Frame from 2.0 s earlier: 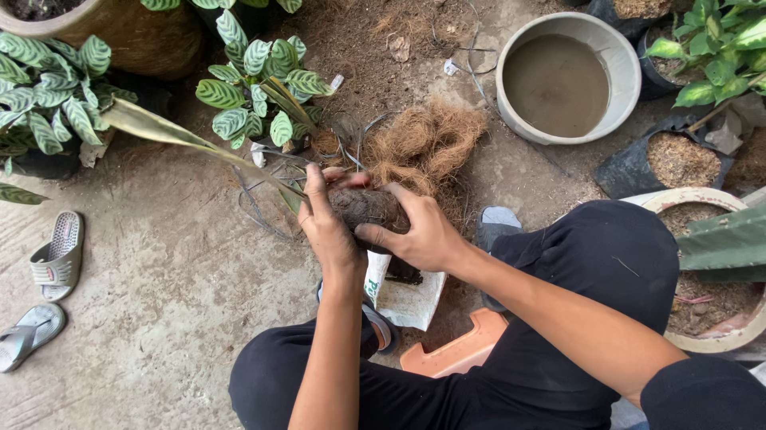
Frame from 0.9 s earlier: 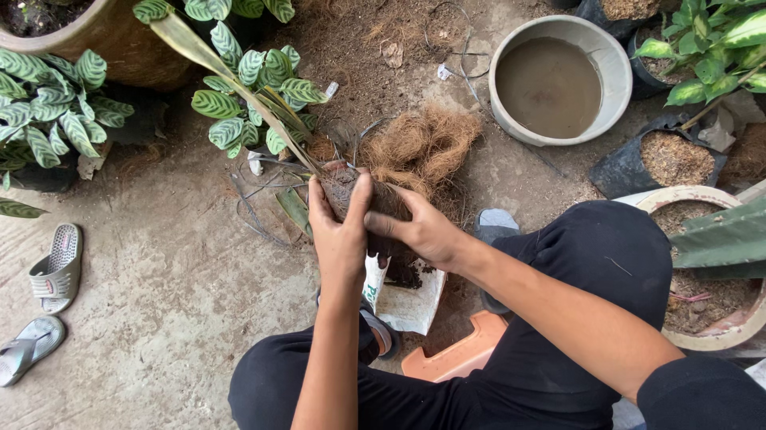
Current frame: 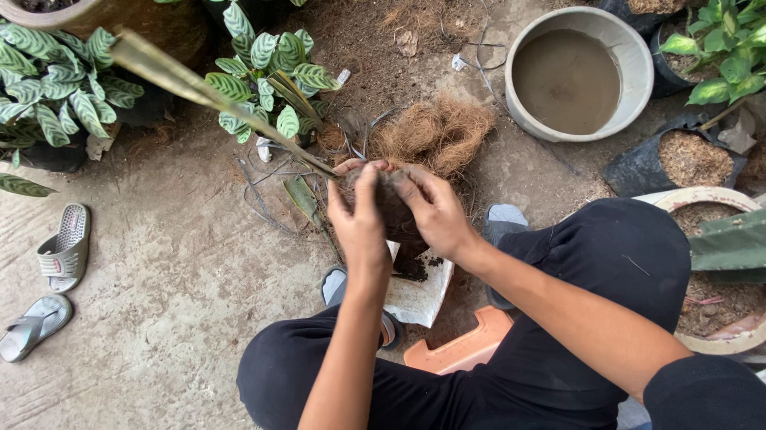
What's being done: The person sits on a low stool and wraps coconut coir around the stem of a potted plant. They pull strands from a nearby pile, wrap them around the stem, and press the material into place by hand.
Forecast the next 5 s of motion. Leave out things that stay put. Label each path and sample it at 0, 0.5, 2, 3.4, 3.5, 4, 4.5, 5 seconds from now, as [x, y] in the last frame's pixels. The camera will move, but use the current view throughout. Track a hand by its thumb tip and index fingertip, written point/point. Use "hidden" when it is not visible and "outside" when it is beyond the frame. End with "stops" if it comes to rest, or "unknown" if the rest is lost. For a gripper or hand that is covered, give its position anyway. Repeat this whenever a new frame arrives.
snake plant with soil root ball: [378, 197] [386, 209] [382, 221] [382, 206] [382, 207] [379, 209] stops
left hand: [366, 172]/[363, 165] [363, 172]/[370, 173] [372, 182]/[355, 159] [360, 174]/[366, 174] [362, 172]/[367, 177] [358, 175]/[362, 176] [357, 177]/[360, 177] [353, 180]/[348, 176]
right hand: [401, 180]/[385, 179] [400, 179]/[371, 184] [384, 208]/[372, 211] [394, 188]/[381, 187] [392, 189]/[384, 189] [381, 201]/[380, 204] [379, 200]/[383, 206] [378, 209]/[383, 205]

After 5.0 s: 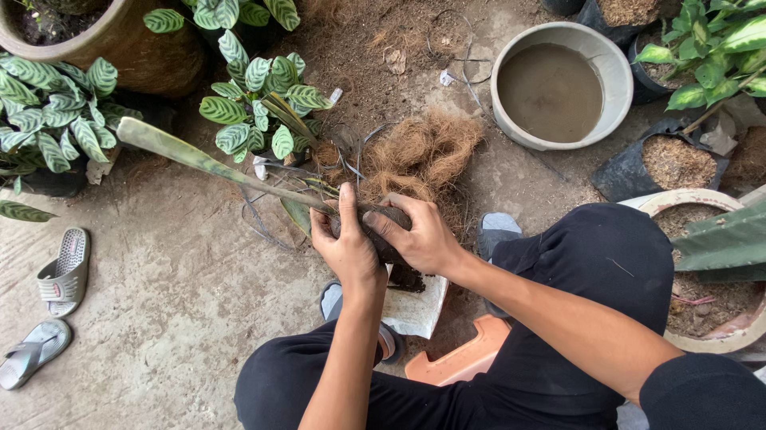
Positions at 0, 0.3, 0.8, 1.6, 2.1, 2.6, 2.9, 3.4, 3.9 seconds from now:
left hand: [344, 194]/[339, 189] [352, 185]/[351, 198] [359, 186]/[363, 189] [370, 188]/[367, 193] [354, 194]/[359, 191] [360, 186]/[362, 191] [355, 185]/[359, 188] [359, 189]/[360, 196] [362, 184]/[358, 192]
right hand: [369, 220]/[375, 217] [383, 209]/[367, 216] [374, 205]/[367, 196] [388, 187]/[369, 203] [376, 207]/[368, 207] [383, 194]/[366, 227] [382, 205]/[371, 203] [398, 199]/[379, 209] [391, 191]/[374, 203]

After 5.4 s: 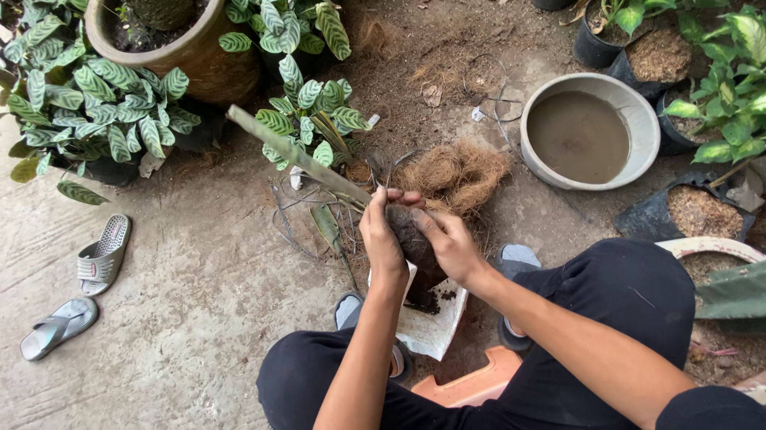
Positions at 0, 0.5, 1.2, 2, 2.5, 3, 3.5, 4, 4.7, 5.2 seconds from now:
snake plant with soil root ball: [405, 229] [411, 229] [411, 222] [405, 221] [406, 223] [409, 218] [403, 216] [408, 222] [402, 208] [402, 192]
left hand: [377, 192]/[399, 196] [401, 189]/[417, 190] [405, 190]/[403, 192] [398, 183]/[398, 188] [394, 183]/[402, 188] [395, 184]/[399, 185] [383, 188]/[396, 197] [387, 186]/[399, 188] [389, 178]/[389, 179] [389, 163]/[386, 164]
right hand: [417, 214]/[403, 215] [415, 215]/[407, 207] [430, 200]/[406, 200] [416, 208]/[402, 225] [415, 200]/[399, 231] [415, 198]/[406, 195] [415, 197]/[399, 202] [423, 198]/[396, 226] [471, 159]/[472, 158] [431, 206]/[439, 187]

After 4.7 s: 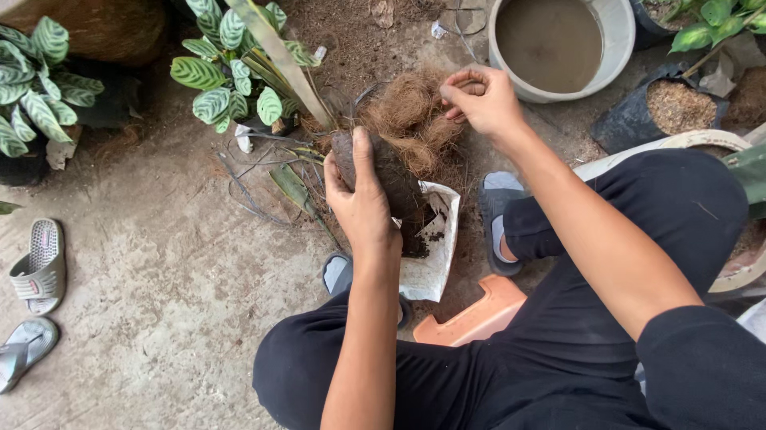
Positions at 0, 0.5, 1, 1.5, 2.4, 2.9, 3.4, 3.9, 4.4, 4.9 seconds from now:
snake plant with soil root ball: [378, 171] [374, 151] [381, 142] [382, 152] [344, 150] [339, 148] [342, 149] [348, 154] [345, 148] [343, 150]
bunch of brown coconut coir: [407, 122] [407, 122] [402, 89] [404, 97] [381, 74] [407, 67] [414, 67] [396, 34] [411, 85] [424, 48]
clump of brown coconut coir: [429, 105] [429, 105] [429, 105] [429, 105] [375, 67] [422, 20] [422, 25] outside [414, 70] [417, 4]
left hand: [356, 136]/[355, 135] [352, 116]/[347, 115] [367, 114]/[370, 112] [364, 121]/[365, 118] [303, 120]/[312, 122] [297, 121]/[308, 119] [303, 120]/[314, 120] [314, 118]/[318, 123] [292, 127]/[321, 112] [287, 133]/[319, 118]
right hand: [445, 89]/[446, 87] [402, 147]/[408, 124] [393, 155]/[407, 146] [406, 141]/[404, 141] [412, 96]/[406, 65] [433, 74]/[425, 58] [446, 59]/[424, 65] [417, 64]/[436, 16] [434, 100]/[441, 91] [448, 51]/[433, 48]

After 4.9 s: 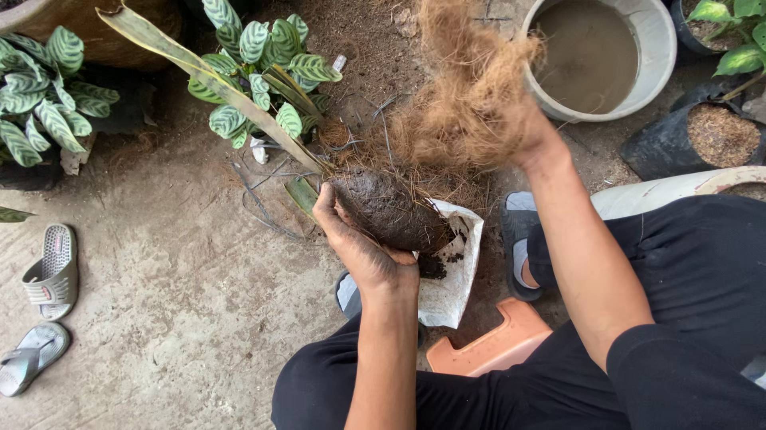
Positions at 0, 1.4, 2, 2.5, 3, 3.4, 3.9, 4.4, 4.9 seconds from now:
snake plant with soil root ball: [378, 205] [379, 177] [387, 174] [397, 167] [367, 160] [377, 142] [367, 141] [377, 147] [394, 147]
bunch of brown coconut coir: [469, 103] hidden [419, 147] [449, 135] [445, 134] [438, 159] [422, 152] [409, 134] [424, 131]
clump of brown coconut coir: [452, 42] hidden [477, 99] stops
left hand: [321, 189]/[354, 171] [312, 180]/[368, 146] [398, 203]/[360, 163] [441, 185]/[379, 150] [396, 189]/[368, 153] [398, 184]/[394, 147] [392, 181]/[373, 153] [389, 164]/[366, 140] [415, 159]/[363, 125]

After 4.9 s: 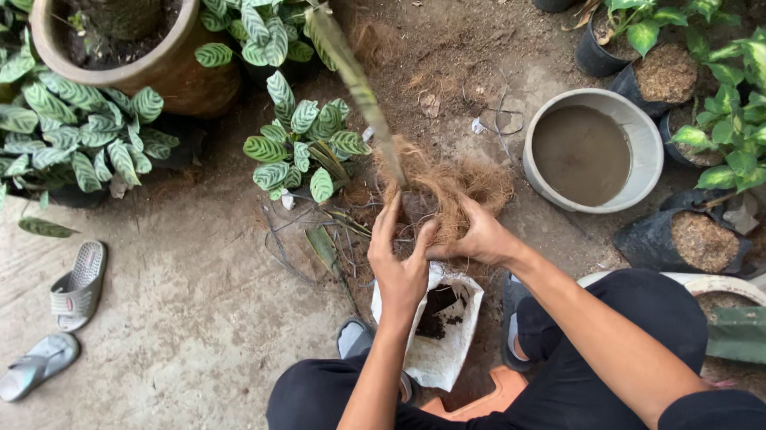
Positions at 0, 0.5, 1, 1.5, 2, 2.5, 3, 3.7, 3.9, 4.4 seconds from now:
snake plant with soil root ball: [416, 210] [401, 225] [400, 200] [412, 183] [403, 168] [386, 168] [365, 167] [402, 165] [400, 173] [383, 191]
bunch of brown coconut coir: [443, 201] [432, 235] [417, 201] [406, 207] [433, 172] [404, 182] [381, 177] [412, 183] [405, 195] [394, 200]
left hand: [433, 223]/[394, 190] [377, 241]/[367, 182] [394, 180]/[382, 172] [327, 183]/[364, 150] [395, 193]/[379, 170] [379, 183]/[361, 165] [356, 184]/[333, 167] [382, 181]/[379, 161] [341, 180]/[358, 161] [373, 179]/[358, 167]
right hand: [431, 254]/[429, 180] [429, 262]/[398, 208] [409, 233]/[416, 186] [450, 188]/[469, 174] [425, 191]/[435, 163] [432, 197]/[429, 149] [434, 185]/[433, 169] [419, 185]/[429, 156] [435, 192]/[416, 157] [399, 215]/[408, 168]

